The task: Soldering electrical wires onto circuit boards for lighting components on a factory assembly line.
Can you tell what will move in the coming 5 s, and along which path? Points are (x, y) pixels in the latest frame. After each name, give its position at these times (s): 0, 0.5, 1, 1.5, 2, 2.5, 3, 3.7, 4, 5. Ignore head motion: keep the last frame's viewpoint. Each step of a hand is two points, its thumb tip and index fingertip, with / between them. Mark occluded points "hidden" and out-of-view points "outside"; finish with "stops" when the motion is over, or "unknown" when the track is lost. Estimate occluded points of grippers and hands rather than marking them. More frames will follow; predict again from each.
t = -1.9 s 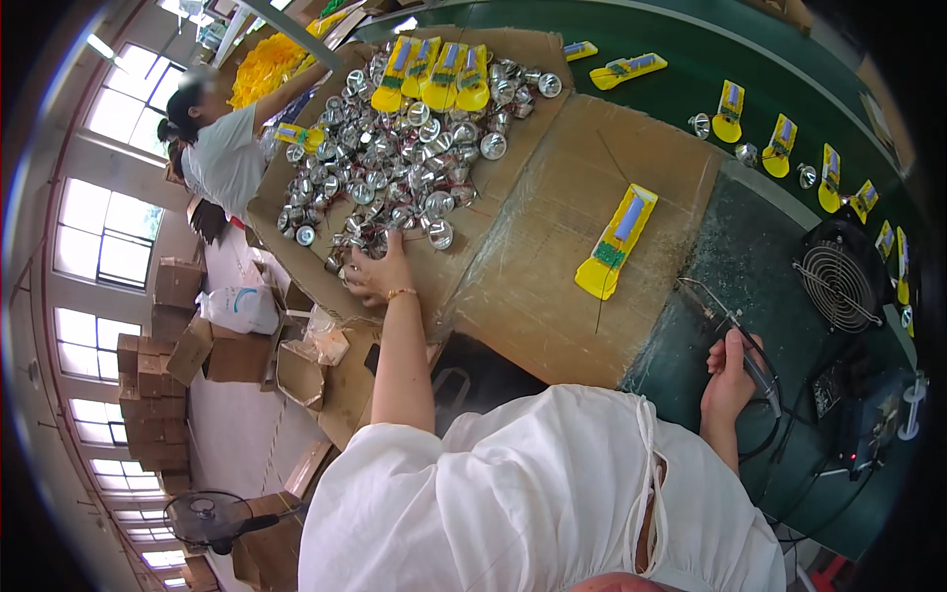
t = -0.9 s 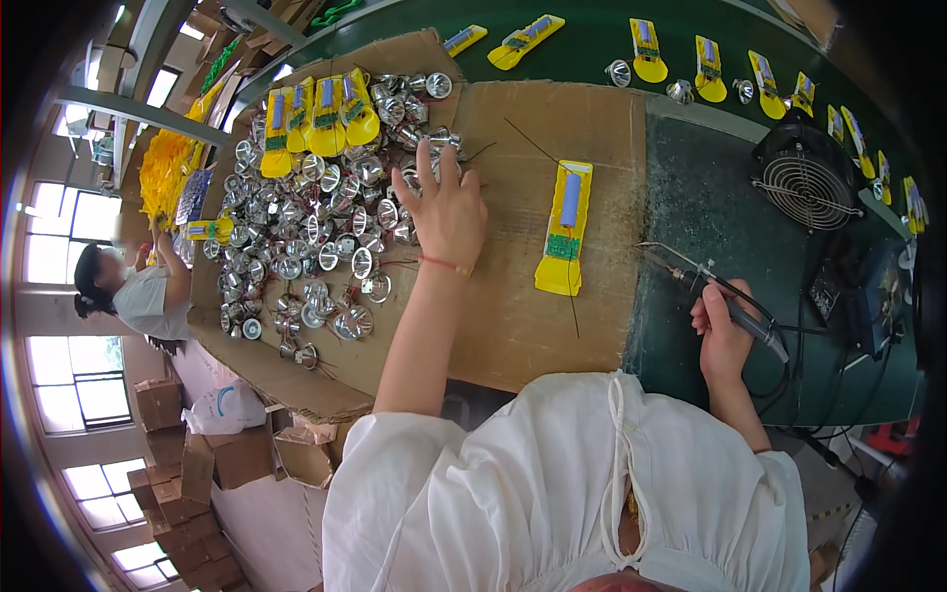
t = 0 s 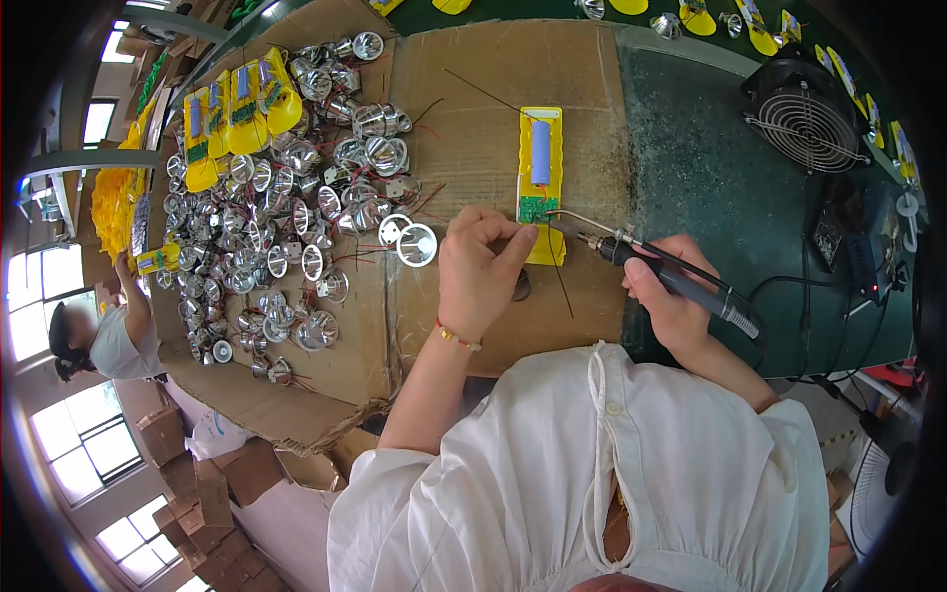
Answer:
soldering iron with solder feeder: (673, 277) (677, 273) (676, 274) (667, 264) (692, 267) (732, 264) (735, 255) (741, 258) (746, 286) (682, 282)
yellow flashlight housing with circuit board: (540, 185) (540, 185) (540, 185) (540, 185) (540, 185) (539, 177) outside stops
yellow flashlight housing with circuit board: (451, 4) (451, 4) (451, 4) (451, 4) (451, 4) (451, 4) outside (556, 187) stops
silver reflector with wires: (518, 286) (521, 285) (521, 285) (523, 283) (524, 285) (527, 283) (597, 27) stops
silver reflector with wires: (395, 231) (395, 231) (395, 231) (395, 231) (395, 231) (395, 231) (388, 227) (377, 221) (372, 218) (501, 249)
left hand: (527, 227)/(517, 229) (527, 228)/(520, 229) (527, 230)/(519, 230) (526, 228)/(518, 231) (523, 229)/(515, 233) (517, 220)/(510, 229) outside (443, 199)/(426, 191) (439, 195)/(432, 193) (530, 225)/(520, 232)
right hand: (630, 261)/(642, 256) (640, 254)/(647, 249) (638, 256)/(645, 250) (627, 244)/(635, 242) (657, 245)/(662, 240) (706, 237)/(707, 235) (714, 234)/(714, 233) (715, 228)/(713, 228) (713, 253)/(714, 248) (646, 263)/(656, 258)

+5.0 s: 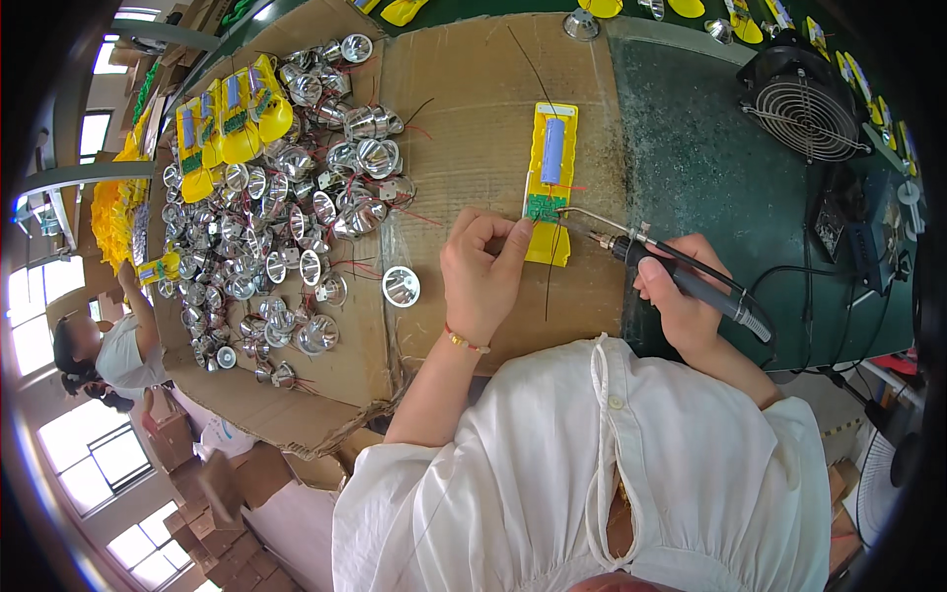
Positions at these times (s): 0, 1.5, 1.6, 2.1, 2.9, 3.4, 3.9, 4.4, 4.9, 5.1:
soldering iron with solder feeder: (681, 277) (672, 267) (673, 266) (718, 264) (720, 254) (734, 254) (737, 283) (685, 283) (674, 274) (680, 270)
yellow flashlight housing with circuit board: (402, 9) (402, 9) (402, 9) (402, 9) outside (543, 185) stops
silver reflector with wires: (496, 249) (499, 246) (499, 242) (500, 239) (528, 1) stops
silver reflector with wires: hidden hidden hidden hidden hidden hidden (510, 172) (516, 238) (519, 292) (520, 292)
left hand: (526, 223)/(516, 230) (525, 220)/(515, 232) (525, 220)/(516, 232) (521, 221)/(509, 227) (456, 11)/outside (473, 134)/(447, 117) (422, 154)/(426, 156) (523, 236)/(523, 248) (527, 226)/(521, 236) (528, 225)/(521, 236)
right hand: (643, 258)/(654, 253) (634, 247)/(642, 242) (635, 247)/(644, 243) (688, 239)/(691, 234) (691, 232)/(696, 231) (704, 222)/(704, 225) (693, 253)/(697, 250) (644, 262)/(653, 254) (633, 258)/(642, 250) (643, 252)/(650, 247)

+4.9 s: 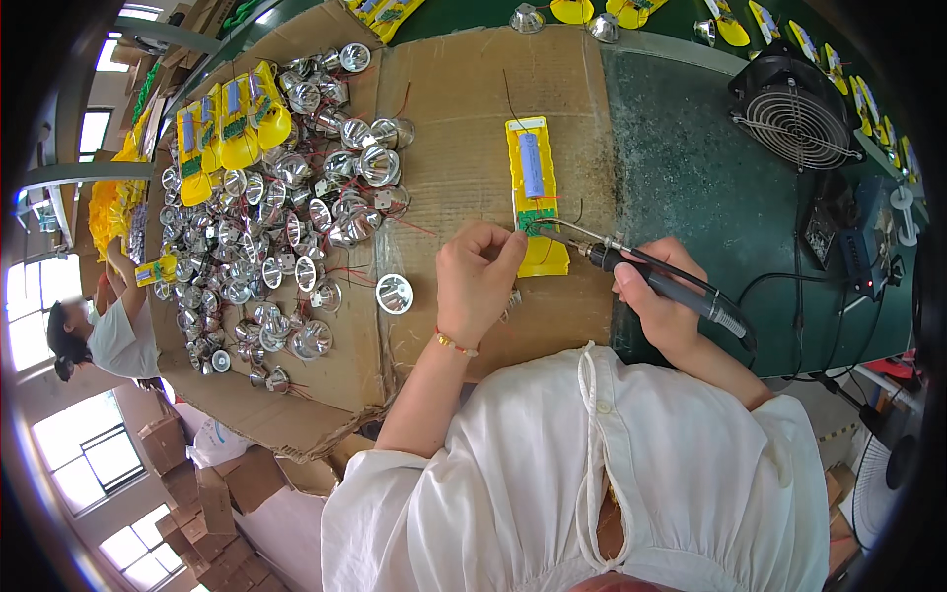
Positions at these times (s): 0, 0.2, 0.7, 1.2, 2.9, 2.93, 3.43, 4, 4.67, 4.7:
soldering iron with solder feeder: (663, 283) (668, 279) (679, 292) (686, 299) (717, 273) (720, 275) (722, 270) (718, 263) (674, 273) (672, 272)
yellow flashlight housing with circuit board: (534, 197) (534, 197) (534, 197) (534, 197) (530, 41) (523, 19) outside stops
yellow flashlight housing with circuit board: (397, 15) (397, 15) (397, 15) (397, 15) (397, 15) (397, 15) (462, 52) (514, 182) stops
silver reflector with wires: (511, 300) (512, 300) (509, 307) hidden (529, 123) (521, 87) (533, 6) stops
left hand: (518, 235)/(513, 245) (520, 234)/(513, 245) (517, 233)/(509, 244) (518, 290)/(513, 277) (504, 80)/(499, 95) (497, 50)/(490, 63) (456, 104)/(445, 117) (408, 112)/(389, 112) (506, 238)/(503, 240) (507, 236)/(503, 238)
right hand: (622, 267)/(631, 259) (632, 261)/(639, 256) (643, 277)/(649, 268) (651, 276)/(656, 270) (686, 246)/(692, 241) (684, 245)/(691, 241) (686, 241)/(692, 237) (686, 232)/(688, 233) (629, 255)/(638, 247) (627, 253)/(636, 246)

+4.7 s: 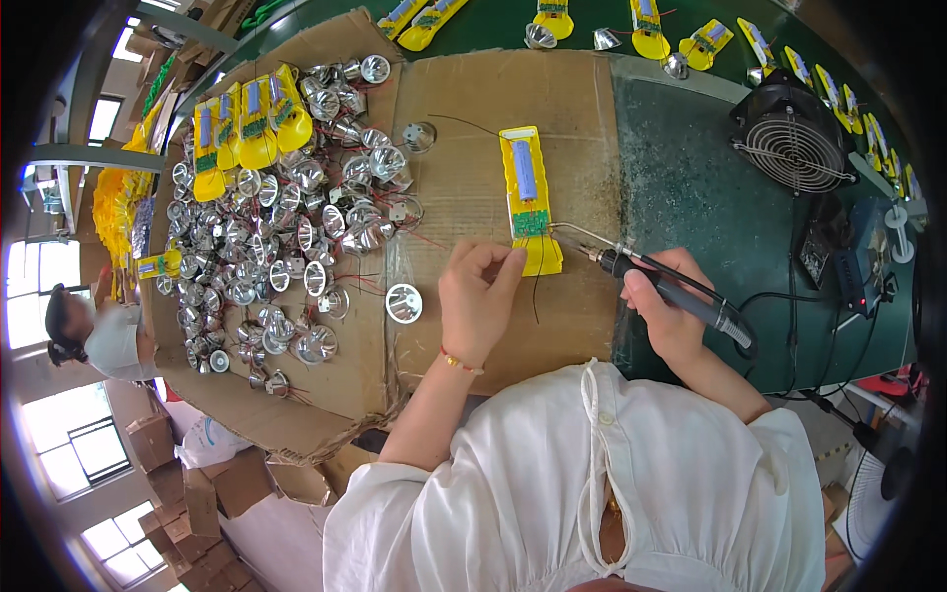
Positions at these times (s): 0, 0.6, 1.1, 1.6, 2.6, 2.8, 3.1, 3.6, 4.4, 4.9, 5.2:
soldering iron with solder feeder: (673, 292) (656, 280) (667, 286) (661, 289) (713, 287) (712, 292) (713, 289) (721, 287) (699, 295) (665, 279) (656, 276)
yellow flashlight housing with circuit board: (528, 201) (528, 201) (528, 201) (528, 201) (542, 136) (535, 17) (561, 13) stops
yellow flashlight housing with circuit board: (434, 19) (434, 19) (434, 19) (434, 19) (434, 19) (434, 19) (476, 9) (525, 193) stops
silver reflector with wires: hidden hidden hidden (514, 300) (544, 225) (526, 61) (532, 35) stops
silver reflector with wires: (419, 138) (419, 138) (419, 138) (419, 138) (419, 138) (419, 138) (419, 138) (419, 138) (474, 268) hidden hidden
left hand: (517, 253)/(511, 255) (519, 242)/(512, 251) (516, 241)/(509, 252) (525, 254)/(520, 258) (516, 188)/(511, 199) (501, 34)/(488, 40) (469, 43)/(457, 47) (470, 149)/(437, 168) (481, 233)/(470, 216) (509, 249)/(503, 253) (511, 251)/(503, 255)
right hand: (631, 273)/(639, 266) (615, 260)/(623, 257) (627, 268)/(638, 264) (623, 271)/(633, 269) (676, 258)/(681, 258) (673, 263)/(679, 260) (679, 263)/(684, 261) (689, 257)/(690, 255) (660, 272)/(667, 265) (627, 261)/(636, 254) (619, 258)/(628, 251)

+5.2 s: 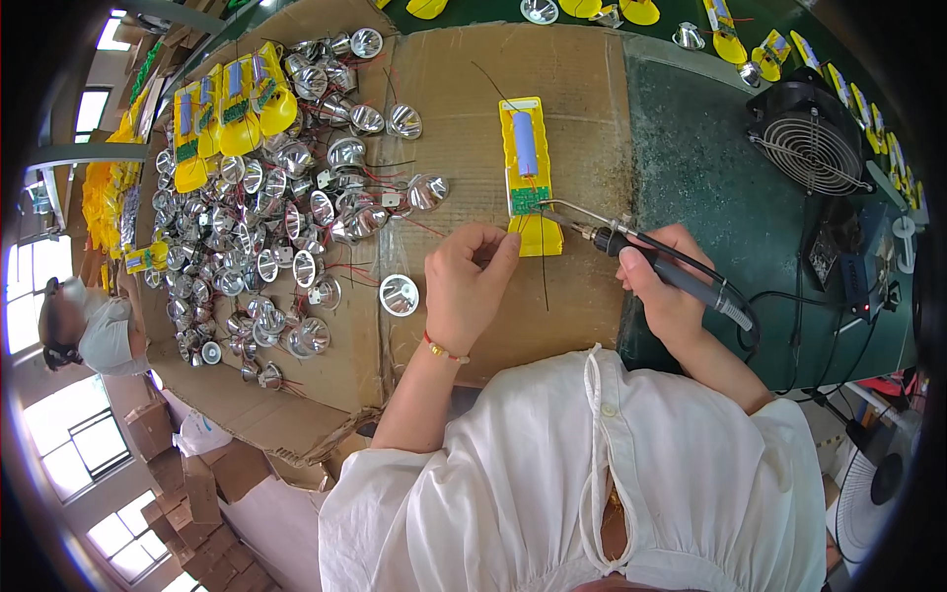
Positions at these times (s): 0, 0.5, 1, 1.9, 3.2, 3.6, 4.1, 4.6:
soldering iron with solder feeder: (666, 271) (679, 269) (658, 257) (725, 269) (736, 282) (685, 270) (676, 262) (681, 260)
yellow flashlight housing with circuit board: (528, 176) (528, 176) (528, 176) (532, 81) outside stops
silver reflector with wires: hidden hidden hidden (513, 169) (550, 3) stops
left hand: (511, 237)/(503, 242) (510, 236)/(504, 242) (511, 226)/(504, 234) (502, 122)/(494, 141) (458, 132)/(454, 135) (522, 214)/(516, 224) (530, 212)/(521, 222) (529, 210)/(521, 222)
right hand: (627, 249)/(637, 242) (638, 246)/(646, 239) (616, 238)/(626, 234) (695, 239)/(693, 239) (705, 250)/(706, 248) (645, 247)/(654, 240) (639, 240)/(646, 234) (647, 236)/(649, 229)

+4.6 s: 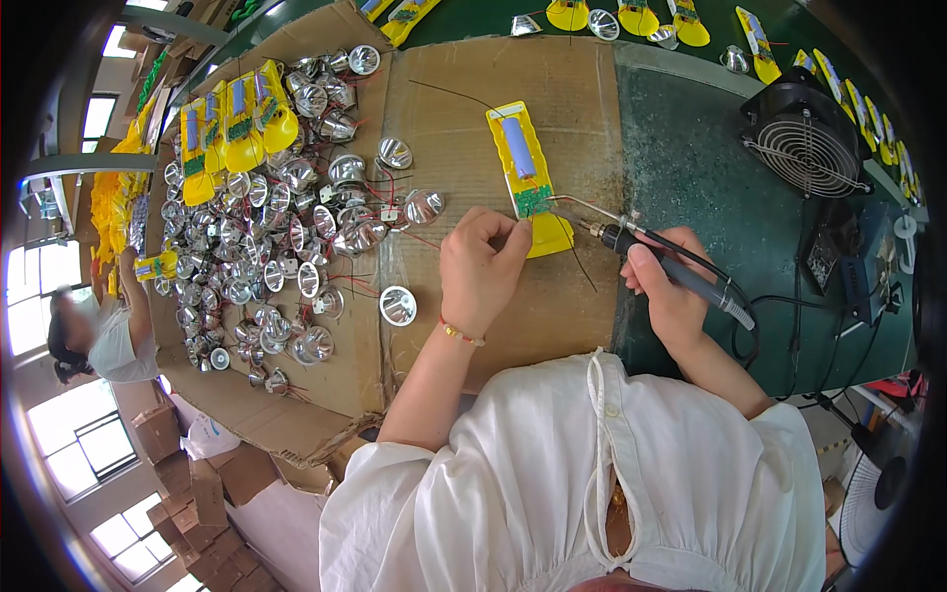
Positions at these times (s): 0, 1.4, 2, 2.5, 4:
soldering iron with solder feeder: (672, 269) (698, 264) (726, 282) (734, 284) (679, 295)
yellow flashlight housing with circuit board: (274, 105) (274, 105) (274, 105) (356, 98) (544, 194)
left hand: (523, 222)/(516, 234) (520, 218)/(511, 231) (443, 20)/(416, 21) (392, 128)/(381, 152) (518, 243)/(513, 245)
right hand: (637, 246)/(640, 239) (664, 238)/(667, 234) (697, 250)/(695, 250) (698, 250)/(698, 250) (643, 271)/(651, 264)

